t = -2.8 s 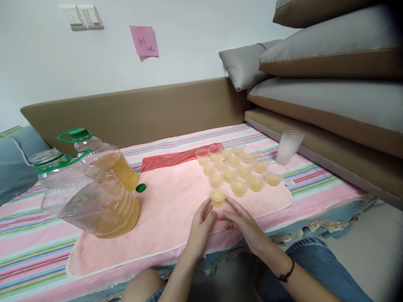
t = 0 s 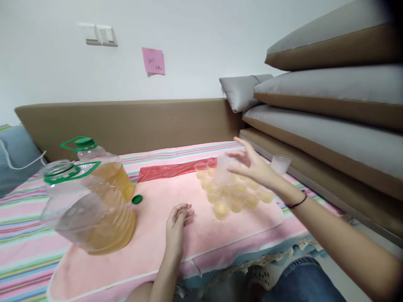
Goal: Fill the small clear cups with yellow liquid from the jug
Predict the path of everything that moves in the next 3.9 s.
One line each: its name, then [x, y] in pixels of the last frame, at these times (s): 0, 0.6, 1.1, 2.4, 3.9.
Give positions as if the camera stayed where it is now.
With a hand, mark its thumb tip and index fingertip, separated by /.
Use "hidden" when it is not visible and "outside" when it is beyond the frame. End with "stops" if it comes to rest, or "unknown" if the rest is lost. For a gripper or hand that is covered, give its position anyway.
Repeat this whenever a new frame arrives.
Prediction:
open plastic jug of yellow liquid: [89, 211] [89, 211] [89, 211] [113, 218] [266, 289]
small clear plastic cup: [223, 169] [199, 218] stops
left hand: [187, 207]/[186, 205] [159, 224]/[162, 220] [146, 231]/[148, 226] [59, 267]/[62, 249] outside/[251, 268]
right hand: [228, 168]/[233, 140] [194, 225]/[198, 194] [191, 217]/[197, 186] [95, 251]/[148, 183] [264, 276]/[253, 226]

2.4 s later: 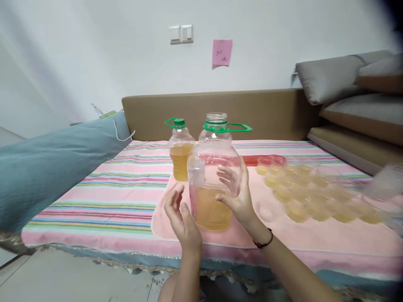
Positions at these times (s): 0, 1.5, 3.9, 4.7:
open plastic jug of yellow liquid: [213, 178] outside outside outside
left hand: [181, 202]/[177, 191] outside/[369, 278] [356, 279]/outside [350, 274]/[398, 271]
right hand: [215, 197]/[241, 156] outside/[374, 232] [402, 253]/[363, 219] outside/[363, 223]

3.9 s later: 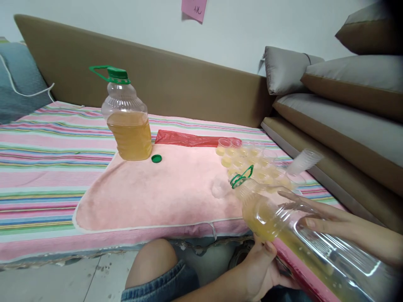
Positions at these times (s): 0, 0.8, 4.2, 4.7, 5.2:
open plastic jug of yellow liquid: [305, 243] [303, 241] [302, 236] [302, 235] [282, 232]
left hand: [270, 247]/[298, 232] [267, 244]/[294, 229] [268, 246]/[291, 228] [266, 243]/[285, 223] [257, 235]/[256, 194]
right hand: [300, 218]/[282, 194] [300, 217]/[281, 196] [300, 215]/[282, 195] [299, 214]/[282, 193] [293, 215]/[280, 176]

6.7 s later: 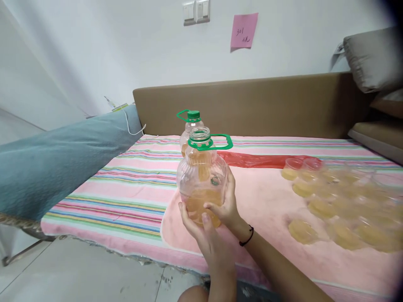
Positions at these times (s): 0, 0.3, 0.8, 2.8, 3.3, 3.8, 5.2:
small clear plastic cup: [303, 230] [303, 230] [303, 230] [271, 165] [272, 163] [283, 165] [283, 165]
left hand: [198, 210]/[181, 202] [205, 210]/[179, 201] [296, 226]/[283, 204] [278, 167]/[265, 159] [279, 168]/[259, 153] [297, 195]/[285, 186] unknown
right hand: [204, 206]/[226, 164] [231, 204]/[252, 162] outside/[396, 234] unknown

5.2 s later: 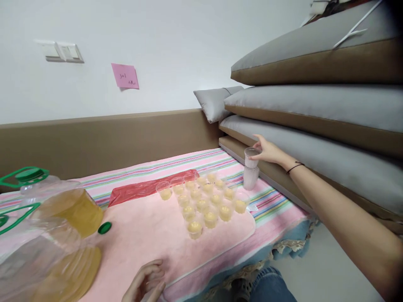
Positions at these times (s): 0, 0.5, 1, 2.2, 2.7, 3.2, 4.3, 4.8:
open plastic jug of yellow liquid: [41, 264] [41, 264] [41, 264] [32, 278] [85, 288] outside outside outside
small clear plastic cup: [252, 158] [178, 220] [167, 246] [163, 253] stops
right hand: [248, 157]/[252, 135] [185, 226]/[172, 185] [171, 260]/[157, 223] outside/[84, 227] outside/[121, 226] outside/[193, 254] [234, 296]/[227, 255] [237, 283]/[230, 253]

